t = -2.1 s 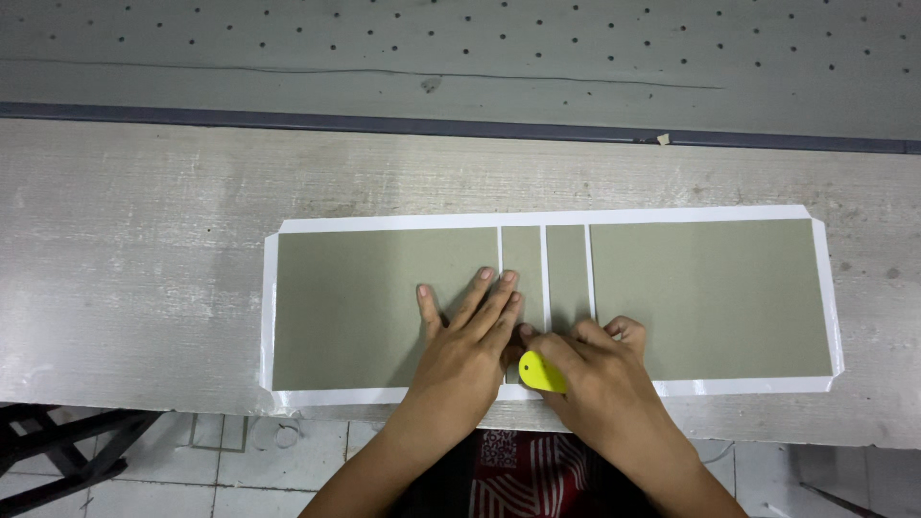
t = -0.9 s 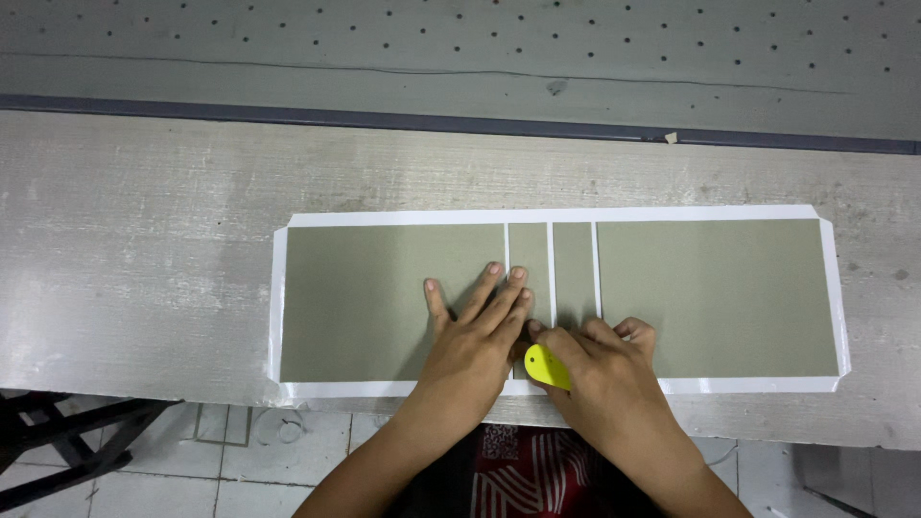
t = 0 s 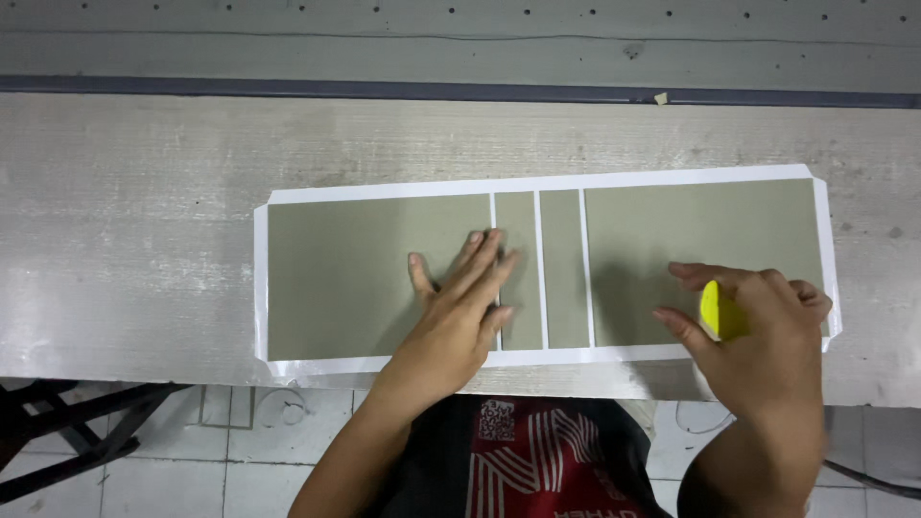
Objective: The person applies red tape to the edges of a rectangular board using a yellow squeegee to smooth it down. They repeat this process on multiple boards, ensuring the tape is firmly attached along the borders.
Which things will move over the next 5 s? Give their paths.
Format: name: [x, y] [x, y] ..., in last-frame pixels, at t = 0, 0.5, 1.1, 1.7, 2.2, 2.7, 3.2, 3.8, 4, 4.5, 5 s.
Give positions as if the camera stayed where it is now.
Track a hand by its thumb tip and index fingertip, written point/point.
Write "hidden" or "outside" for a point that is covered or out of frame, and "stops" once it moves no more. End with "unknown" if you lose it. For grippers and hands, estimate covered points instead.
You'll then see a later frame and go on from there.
grey-green board with red and white edging: [541, 270] [541, 270] [541, 270] [559, 277] [526, 281] [514, 276] [524, 272] [523, 274] [519, 275] [667, 223] [523, 164]
yellow plastic squeegee: [722, 309] [747, 314] [918, 405] [885, 378] [849, 217] [813, 326] [805, 256] [808, 317] [813, 402] [571, 427] [634, 358]
left hand: [511, 310]/[518, 252] [604, 356]/[619, 279] [674, 349]/[731, 326] [735, 379]/[765, 314] [750, 280]/[753, 268] [751, 268]/[780, 270] [726, 181]/[784, 193] [774, 261]/[818, 253] [791, 306]/[811, 260] outside outside
right hand: [656, 314]/[675, 283] [752, 345]/[742, 297] [913, 380]/[895, 383] [869, 347]/[838, 342] [834, 211]/[828, 245] [794, 347]/[791, 334] [802, 279]/[791, 269] [801, 329]/[768, 294] [801, 417]/[798, 424] [596, 427]/[580, 395] [658, 389]/[635, 346]

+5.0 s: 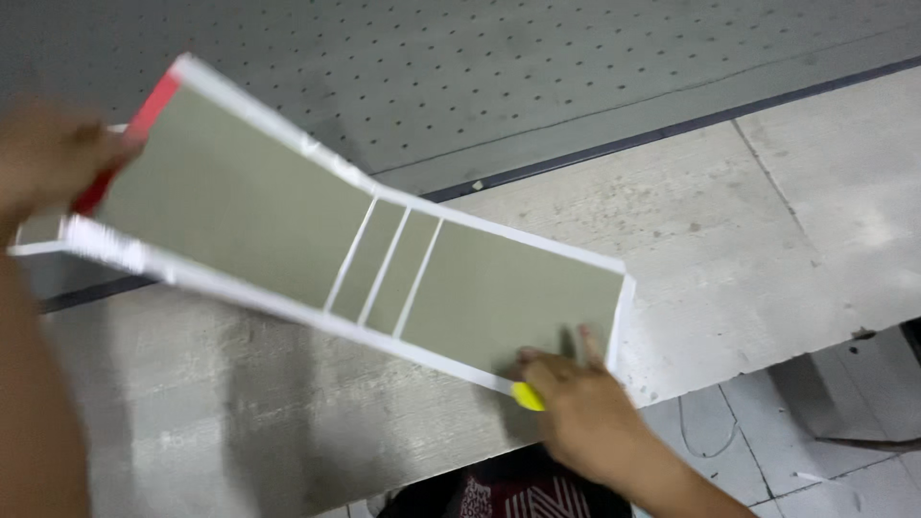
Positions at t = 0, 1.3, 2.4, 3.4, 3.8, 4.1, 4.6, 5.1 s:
grey-green board with red and white edging: [384, 265] [405, 374] [415, 373] [423, 371] [404, 384] stops
yellow plastic squeegee: [530, 396] [731, 357] [611, 331] [693, 339] [467, 297] [179, 343] [168, 348] [138, 359]
left hand: [140, 133]/[113, 169] [630, 410]/[610, 306] [587, 271]/[617, 269] [607, 278]/[615, 267] [334, 387]/[342, 354] [235, 419]/[155, 415] stops
right hand: [559, 418]/[527, 384] [716, 350]/[703, 342] [633, 358]/[611, 321] [684, 357]/[655, 332] [459, 320]/[456, 315] [167, 367]/[192, 350] [155, 373]/[187, 354] [155, 375]/[169, 356]

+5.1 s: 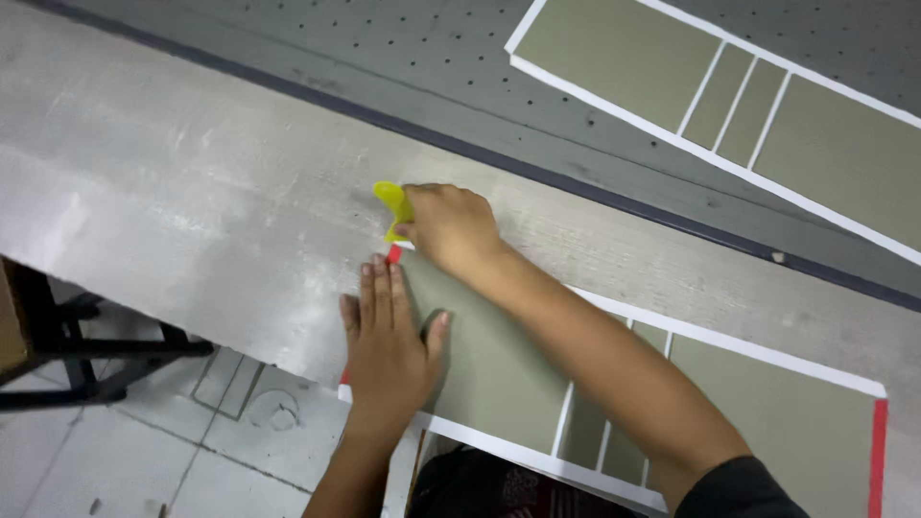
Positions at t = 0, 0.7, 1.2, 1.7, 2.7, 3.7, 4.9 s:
yellow plastic squeegee: [394, 207] outside [907, 392] [889, 380] [799, 430] [704, 403] [613, 323]
left hand: [445, 315]/[392, 266] [572, 331]/[601, 265] [774, 430]/[772, 335] [778, 435]/[761, 345] [727, 386]/[744, 367] [628, 382]/[651, 332] [533, 350]/[554, 309]
right hand: [398, 230]/[416, 220] outside [894, 408]/outside [885, 377]/[880, 399] [815, 453]/[775, 418] [719, 434]/[681, 400] [630, 332]/[599, 312]

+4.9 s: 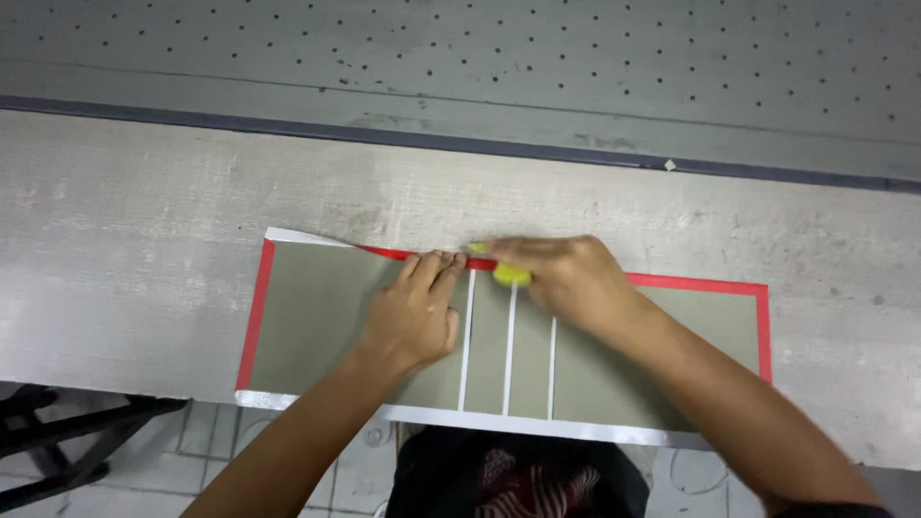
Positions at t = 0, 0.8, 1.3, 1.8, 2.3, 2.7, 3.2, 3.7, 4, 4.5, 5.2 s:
grey-green board with red and white edging: [511, 342] [511, 342] [511, 342] [511, 342] [511, 342] [511, 342] [511, 342] [490, 347] [491, 348] [746, 218] [737, 406]
yellow plastic squeegee: [504, 265] [437, 277] [419, 299] [361, 253] [305, 295] [270, 245] [562, 259] [817, 293] outside [679, 400] [654, 242]
left hand: [444, 311]/[458, 267] [372, 290]/[402, 247] [358, 278]/[387, 247] [314, 286]/[344, 244] [266, 270]/[240, 250] [282, 294]/[257, 273] [286, 292]/[311, 241] [673, 379]/[667, 277] [665, 387]/[674, 297] outside [558, 297]/[541, 233]
right hand: [522, 269]/[488, 257] [459, 289]/[438, 281] [437, 308]/[409, 301] [387, 263]/[367, 249] [337, 297]/[309, 292] [292, 238]/[265, 243] [549, 262]/[558, 286] [800, 277]/[809, 329] outside [659, 407]/[672, 338] [635, 274]/[641, 239]

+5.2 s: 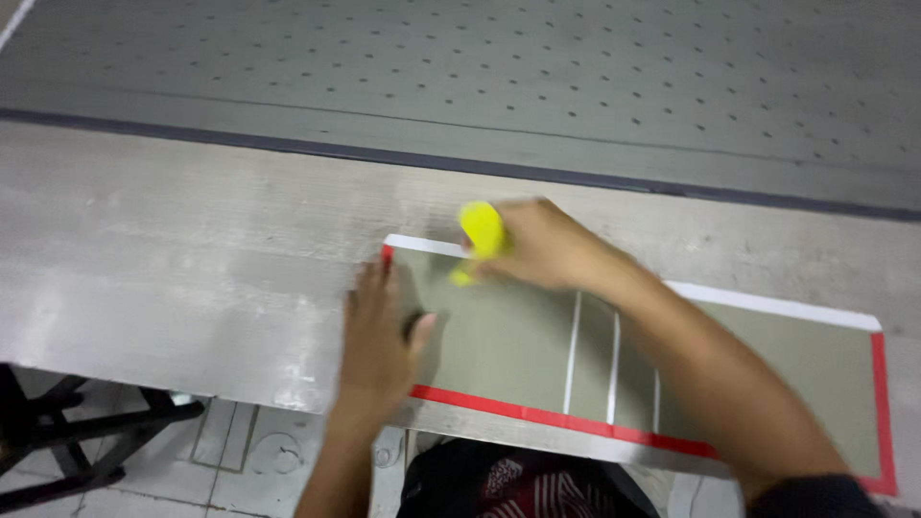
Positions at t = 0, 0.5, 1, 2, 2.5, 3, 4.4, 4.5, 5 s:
grey-green board with red and white edging: [616, 353] [452, 374] stops
yellow plastic squeegee: [479, 240] [427, 206] [440, 170] [701, 220] [730, 209] [652, 242] [603, 310] [561, 278] [498, 335]
left hand: [431, 316]/[395, 266] [461, 323]/[417, 267] [436, 335]/[394, 282] [544, 319]/[523, 252] [546, 321]/[508, 251] [550, 334]/[526, 282] [449, 341]/[445, 296] [439, 349]/[447, 301] [437, 347]/[440, 306]
right hand: [472, 273]/[473, 241] [412, 229]/[432, 205] [427, 196]/[436, 188] [690, 236]/[693, 220] [715, 224]/[762, 220] [632, 258]/[632, 248] [600, 323]/[570, 310] [565, 280]/[538, 275] [522, 337]/[473, 337]

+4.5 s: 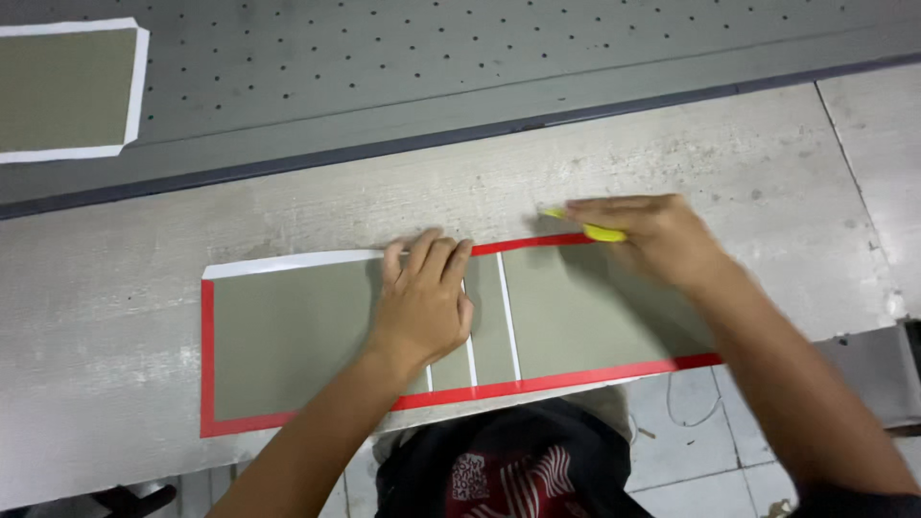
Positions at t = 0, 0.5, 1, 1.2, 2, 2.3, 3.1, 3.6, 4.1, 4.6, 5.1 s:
yellow plastic squeegee: [593, 227] [520, 283] [514, 299] [516, 288] [397, 280] [412, 304] [317, 294] [210, 321] [451, 221] [548, 315] [771, 251]
left hand: [458, 293]/[469, 245] [455, 292]/[459, 250] [380, 294]/[384, 234] [357, 307]/[371, 256] [345, 298]/[354, 263] [291, 312]/[292, 266] [273, 317]/[241, 274] [311, 351]/[145, 326] [299, 331]/[253, 285] [284, 328]/[250, 283] [291, 328]/[214, 266]
right hand: [597, 230]/[570, 222] [545, 287]/[495, 282] [527, 306]/[486, 300] [538, 299]/[493, 288] [423, 288]/[383, 280] [438, 305]/[387, 301] [326, 304]/[332, 307] [243, 320]/[212, 321] [483, 236]/[441, 221] [579, 311]/[526, 302] [722, 259]/[716, 250]

